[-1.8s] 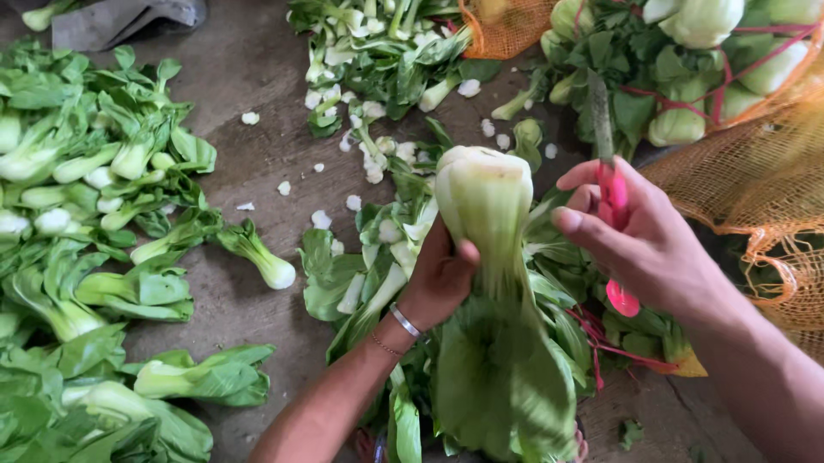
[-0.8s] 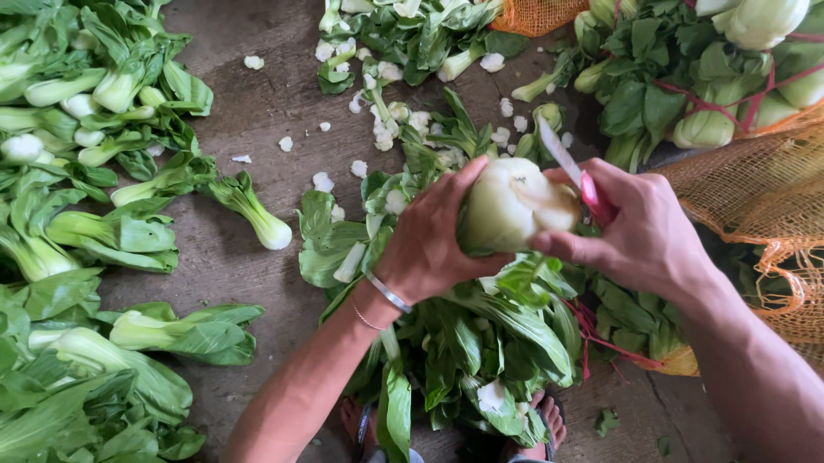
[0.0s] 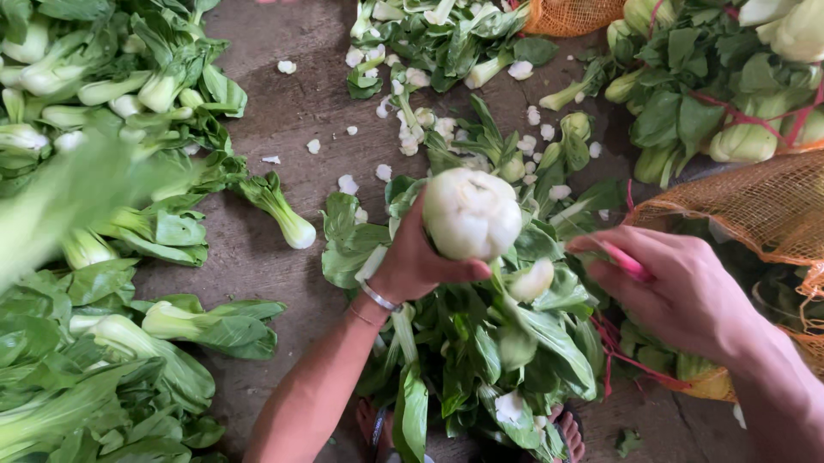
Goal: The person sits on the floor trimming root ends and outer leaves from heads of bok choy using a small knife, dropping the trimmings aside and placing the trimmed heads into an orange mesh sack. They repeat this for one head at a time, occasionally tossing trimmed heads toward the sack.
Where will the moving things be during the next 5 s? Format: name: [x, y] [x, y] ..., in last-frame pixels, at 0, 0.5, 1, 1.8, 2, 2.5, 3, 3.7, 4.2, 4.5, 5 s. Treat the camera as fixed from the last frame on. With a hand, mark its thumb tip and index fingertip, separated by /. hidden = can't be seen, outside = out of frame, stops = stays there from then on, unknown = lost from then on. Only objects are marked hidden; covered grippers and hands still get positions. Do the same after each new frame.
small knife with pink handle: [610, 253] [553, 295] [548, 306] [564, 236] [598, 198] [558, 271] [570, 289] [562, 292] [613, 297] [629, 257] [568, 316]
large bok choy head: [472, 221] [502, 260] [503, 278] [492, 295] [482, 281] [501, 286] [519, 308] [510, 312] [558, 343] [534, 318] [521, 285]
left hand: [477, 274]/[466, 183] [514, 317]/[484, 213] [518, 332]/[487, 231] [512, 347]/[485, 247] [498, 347]/[483, 239] [514, 348]/[483, 242] [505, 343]/[509, 265] [497, 339]/[489, 275] [508, 325]/[500, 195] [533, 381]/[558, 268] [541, 346]/[517, 241]
right hand: [586, 282]/[587, 252] [549, 312]/[575, 287] [543, 326]/[567, 290] [557, 255]/[576, 248] [613, 209]/[629, 218] [513, 336]/[504, 244] [533, 362]/[516, 265] [535, 360]/[513, 277] [607, 387]/[535, 303] [590, 323]/[577, 263] [572, 332]/[594, 308]

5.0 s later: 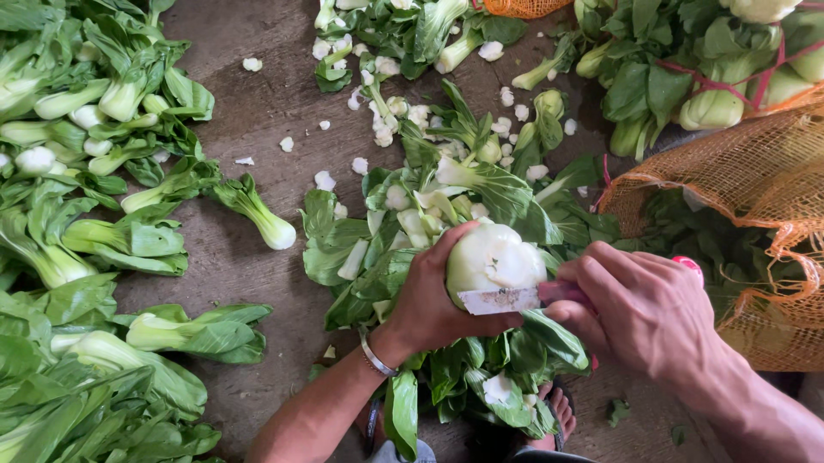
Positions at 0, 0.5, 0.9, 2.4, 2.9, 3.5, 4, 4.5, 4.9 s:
small knife with pink handle: [541, 295] [533, 315] [592, 205] hidden [746, 293] [750, 194] [544, 389] [576, 284] [534, 269]
large bok choy head: [494, 268] [488, 284] [489, 305] hidden hidden hidden hidden hidden hidden
small bok choy head: hidden hidden hidden hidden hidden [634, 175] [489, 287] [468, 247] [496, 291]
left hand: [517, 325]/[489, 224] [510, 335]/[477, 246] [514, 367]/[487, 262] unknown
right hand: [545, 310]/[565, 284] [535, 328]/[557, 297] [609, 215]/[618, 218] [658, 321]/[709, 275] [715, 304]/[743, 302] [658, 212]/[669, 194] [527, 375]/[521, 363] [532, 330]/[547, 255] [508, 303]/[512, 265]

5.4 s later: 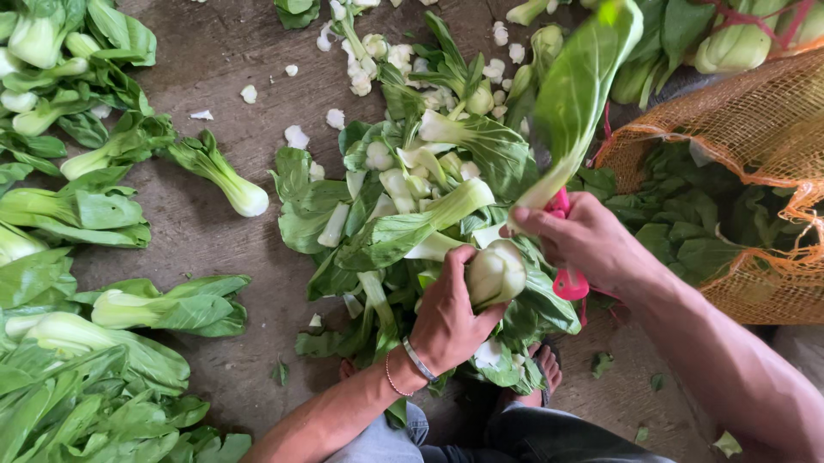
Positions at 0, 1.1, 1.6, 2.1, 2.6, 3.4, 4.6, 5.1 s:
small knife with pink handle: [560, 212] [510, 310] [507, 318] [510, 295] [555, 223] [568, 256] [640, 193] [666, 243]
small bok choy head: [494, 275] [479, 282] [476, 293] [475, 292] [464, 276] [448, 270] hidden hidden
left hand: [509, 301]/[474, 249] [511, 314]/[474, 251] [499, 313]/[465, 260] [494, 309]/[462, 262] [497, 308]/[451, 249] [430, 262]/[459, 229] [246, 177]/[238, 172] [355, 230]/[350, 205]
right hand: [515, 210]/[521, 235] [509, 327]/[534, 296] [510, 334]/[532, 302] [513, 309]/[538, 287] [564, 234]/[562, 229] [545, 280]/[554, 219] [622, 204]/[631, 206] [649, 257]/[682, 223]

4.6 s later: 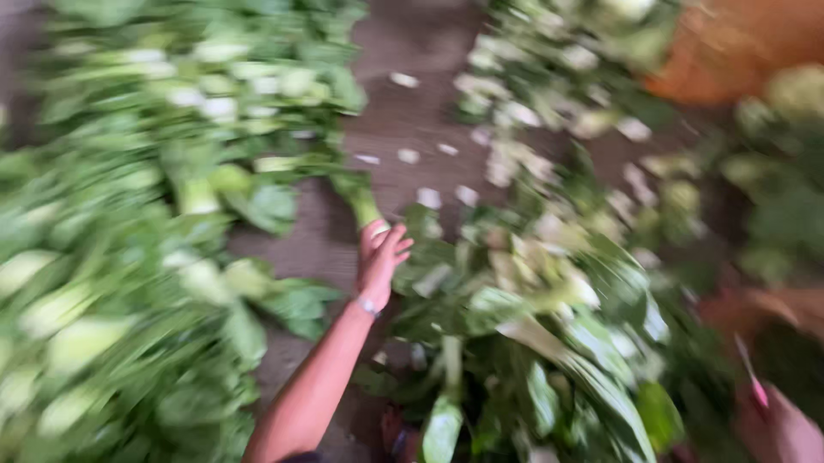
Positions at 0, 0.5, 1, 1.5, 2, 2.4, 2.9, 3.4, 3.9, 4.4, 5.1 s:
small knife with pink handle: [756, 383] [784, 451] [771, 432] outside [568, 427] [704, 388] [653, 334] [634, 356] [610, 366] [596, 386] [588, 379]
medium bok choy head: hidden hidden hidden [767, 342] [533, 309] [534, 266] [586, 348] [562, 311] [564, 326] [549, 345] [544, 356]
left hand: [395, 222]/[385, 215] [465, 298]/[468, 276] [518, 322]/[517, 305] [574, 359]/[581, 349] [492, 269]/[546, 273] [564, 318]/[530, 229] [589, 386]/[585, 285] [584, 362]/[565, 281] [580, 380]/[556, 285] [560, 381]/[546, 305] [558, 411]/[547, 320]
right hand: [731, 386]/[741, 393] [758, 458]/[809, 437] [751, 441]/[755, 419] [817, 405]/outside [575, 414]/[569, 403] [639, 387]/[653, 357] [601, 363]/[608, 302] [627, 369]/[648, 342] [612, 374]/[636, 367] [595, 401]/[627, 387] [594, 391]/[616, 381]

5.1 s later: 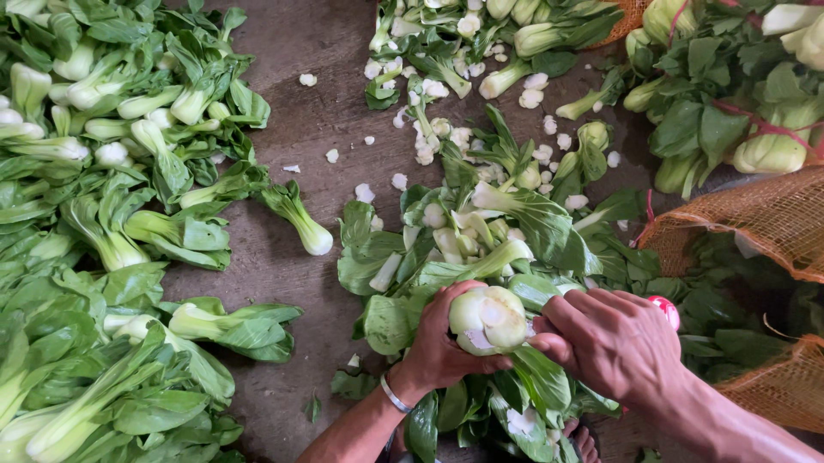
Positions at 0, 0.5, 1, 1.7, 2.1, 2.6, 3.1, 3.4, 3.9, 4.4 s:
small knife with pink handle: [528, 331] [585, 268] [567, 307] [577, 314] [586, 366] [565, 333] [561, 273] [582, 257] [543, 353] [537, 375]
medium bok choy head: [487, 320] [506, 322] [523, 344] [522, 302] [520, 327] [505, 326] [485, 357] [489, 366] [490, 327] [502, 353]
left hand: [509, 369]/[483, 285] [523, 370]/[500, 286] [525, 391]/[513, 312] [538, 357]/[484, 289] [513, 344]/[495, 313] [521, 370]/[515, 306] [497, 365]/[513, 307] [509, 380]/[517, 323] [509, 387]/[508, 306] [513, 406]/[517, 339]
right hand: [534, 342]/[554, 325] [590, 276]/[579, 272] [547, 352]/[533, 286] [535, 346]/[548, 276] [542, 370]/[549, 302] [545, 365]/[533, 306] [531, 303]/[528, 269] [540, 277]/[542, 267] [549, 364]/[569, 339] [539, 378]/[557, 352]

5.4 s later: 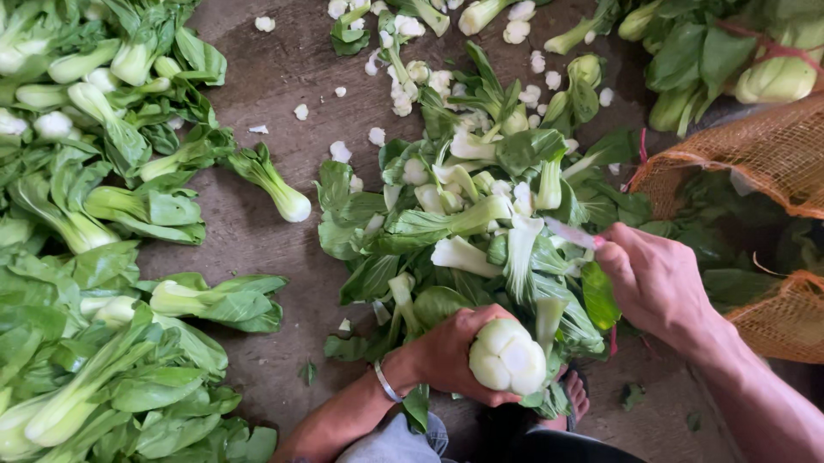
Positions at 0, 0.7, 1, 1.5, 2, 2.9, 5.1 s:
small knife with pink handle: [588, 240] [596, 264] [575, 270] [545, 294] [545, 321] [580, 219] [763, 271]
medium bok choy head: [506, 356] [469, 262] [457, 250] [487, 281] [497, 307] [493, 337] hidden
left hand: [513, 403]/[517, 333] [450, 246]/[461, 205] [470, 263]/[477, 202] [502, 335]/[514, 274] [504, 363]/[519, 299] [503, 382]/[514, 320] [320, 287]/[295, 253]
right hand: [598, 244]/[612, 255] [585, 294]/[599, 274] [582, 284]/[583, 246] [545, 300]/[569, 275] [545, 328]/[567, 292] [589, 225]/[609, 233] [740, 295]/[763, 298]

